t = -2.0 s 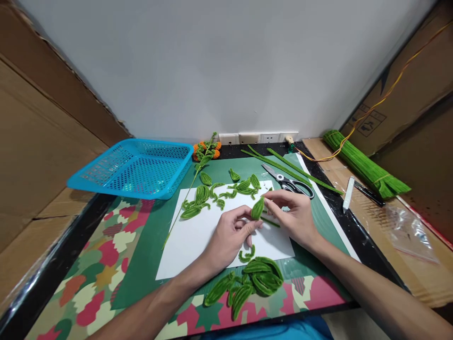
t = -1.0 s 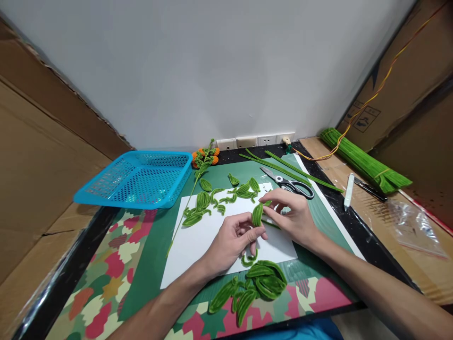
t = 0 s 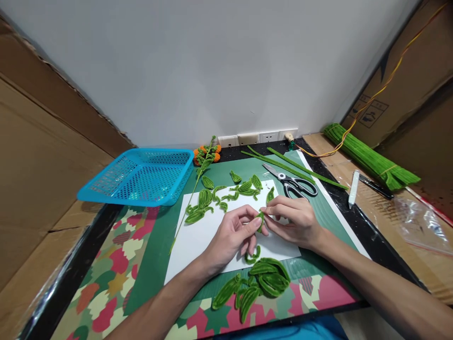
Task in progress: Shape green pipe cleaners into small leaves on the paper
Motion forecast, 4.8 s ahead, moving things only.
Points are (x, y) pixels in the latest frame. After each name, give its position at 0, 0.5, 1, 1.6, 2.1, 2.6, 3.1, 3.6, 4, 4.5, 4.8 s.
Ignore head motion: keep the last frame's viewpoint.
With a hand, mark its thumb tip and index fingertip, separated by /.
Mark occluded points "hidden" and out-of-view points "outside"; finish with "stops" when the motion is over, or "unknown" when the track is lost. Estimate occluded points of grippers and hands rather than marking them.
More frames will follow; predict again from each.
green pipe cleaner leaf: (261, 218) (261, 221) (258, 213) (252, 206) (252, 207) (248, 205) (239, 205) hidden hidden hidden hidden
short green pipe cleaner piece: (263, 215) (263, 215) (263, 215) (263, 215) (263, 215) (261, 221) (257, 216) (260, 215) (259, 210) (259, 220) (259, 223)
left hand: (264, 218)/(262, 225) (266, 222)/(261, 225) (270, 230)/(257, 213) (251, 210)/(247, 230) (252, 212)/(247, 232) (247, 207)/(242, 219) (237, 199)/(231, 205) (257, 216)/(255, 214) (248, 210)/(248, 218) (249, 208)/(249, 217) (251, 207)/(248, 214)
right hand: (266, 215)/(264, 219) (267, 218)/(265, 222) (271, 209)/(264, 209) (263, 214)/(264, 209) (266, 210)/(271, 219) (267, 226)/(269, 226) (271, 218)/(266, 222) (265, 217)/(257, 216) (264, 212)/(261, 209) (261, 228)/(251, 223) (264, 234)/(256, 230)

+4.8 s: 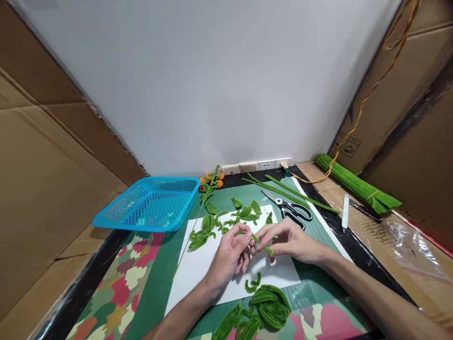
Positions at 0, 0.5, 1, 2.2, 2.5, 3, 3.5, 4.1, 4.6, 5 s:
left hand: (254, 230)/(252, 237) (263, 246)/(257, 229) (264, 243)/(262, 225) (263, 244)/(258, 230) (260, 239)/(257, 228) (261, 240)/(260, 233) (264, 241)/(264, 233) (264, 241)/(262, 239) stops
right hand: (266, 255)/(259, 251) (266, 236)/(262, 234) (260, 245)/(258, 249) (267, 242)/(259, 240) (266, 239)/(261, 243) (266, 245)/(261, 250) (267, 245)/(259, 249) (266, 250)/(260, 248) (266, 245)/(264, 249) (269, 247)/(260, 251)

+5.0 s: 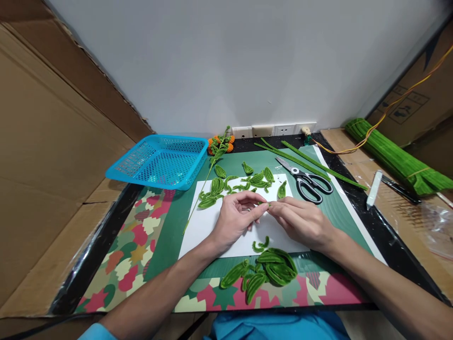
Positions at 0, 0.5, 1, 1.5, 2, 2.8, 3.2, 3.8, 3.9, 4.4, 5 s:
left hand: (272, 208)/(266, 203) (267, 204)/(264, 199) (268, 201)/(263, 203) (268, 203)/(267, 205) (269, 202)/(264, 205) (267, 200)/(266, 203) (269, 202)/(267, 207) (267, 202)/(267, 206) (267, 202)/(266, 206) (269, 203)/(266, 207) (265, 197)/(264, 213)
right hand: (277, 214)/(267, 217) (273, 209)/(269, 205) (277, 210)/(268, 209) (273, 205)/(268, 207) (272, 205)/(269, 210) (271, 206)/(268, 204) (270, 207)/(266, 206) (269, 207)/(265, 207) (269, 208)/(266, 207) (270, 210)/(268, 208) (273, 208)/(269, 205)

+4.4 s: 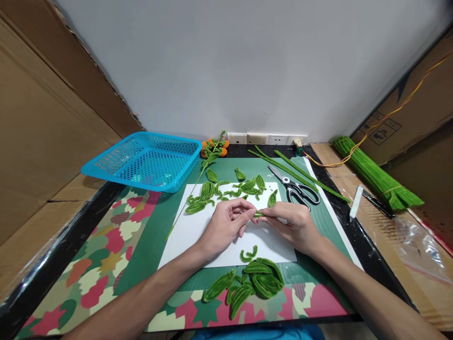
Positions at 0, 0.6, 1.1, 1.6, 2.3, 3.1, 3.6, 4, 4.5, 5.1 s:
left hand: (261, 212)/(257, 216) (257, 205)/(255, 222) (260, 207)/(255, 222) (259, 208)/(254, 220) (259, 209)/(255, 221) (257, 206)/(253, 218) (253, 203)/(251, 215) (256, 206)/(254, 215) (259, 215)/(255, 219) (262, 214)/(255, 212)
right hand: (262, 219)/(259, 217) (264, 217)/(261, 214) (264, 219)/(262, 219) (264, 217)/(262, 214) (267, 218)/(262, 216) (268, 218)/(259, 217) (267, 216)/(261, 214) (258, 224)/(263, 227) (255, 222)/(256, 228) (260, 214)/(263, 219)

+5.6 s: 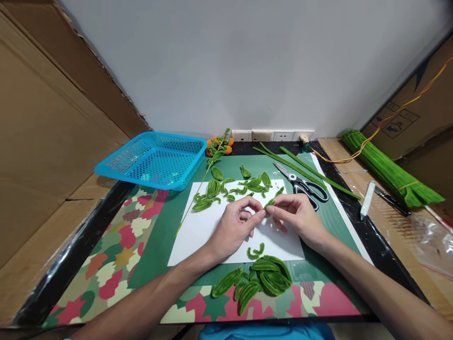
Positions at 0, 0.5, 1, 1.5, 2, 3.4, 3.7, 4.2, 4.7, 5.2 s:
short green pipe cleaner piece: (269, 205) (267, 208) (266, 208) (264, 205) (262, 202) (266, 212) (267, 215) (266, 215) (266, 216) (267, 211)
left hand: (269, 213)/(262, 214) (269, 215)/(260, 211) (265, 208)/(260, 209) (265, 209)/(261, 209) (263, 203)/(259, 207) (263, 215)/(264, 216) (261, 221)/(268, 220) (266, 218)/(263, 220) (258, 222)/(266, 223) (264, 207)/(267, 212)
right hand: (268, 209)/(270, 216) (265, 213)/(265, 215) (265, 209)/(265, 222) (266, 207)/(268, 223) (272, 211)/(263, 203) (269, 212)/(270, 218) (269, 215)/(271, 223) (280, 219)/(270, 218) (267, 217)/(269, 223) (277, 213)/(271, 216)

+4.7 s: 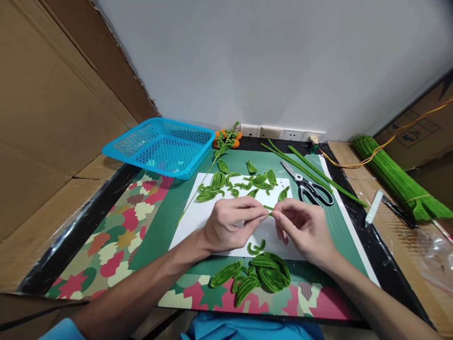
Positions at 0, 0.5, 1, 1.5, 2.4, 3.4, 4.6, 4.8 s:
short green pipe cleaner piece: (271, 212) (272, 208) (273, 211) (272, 219) (265, 202) (265, 202) (262, 211) (264, 209)
left hand: (262, 218)/(270, 219) (270, 203)/(271, 209) (276, 212)/(268, 221) (271, 219)/(271, 226) (266, 198)/(258, 215) (268, 199)/(259, 213) (260, 218)/(266, 223) (263, 213)/(267, 220)
right hand: (272, 213)/(273, 220) (282, 210)/(276, 213) (281, 214)/(275, 215) (276, 222)/(271, 224) (272, 207)/(266, 211) (270, 206)/(269, 209) (259, 216)/(263, 223) (261, 213)/(265, 218)

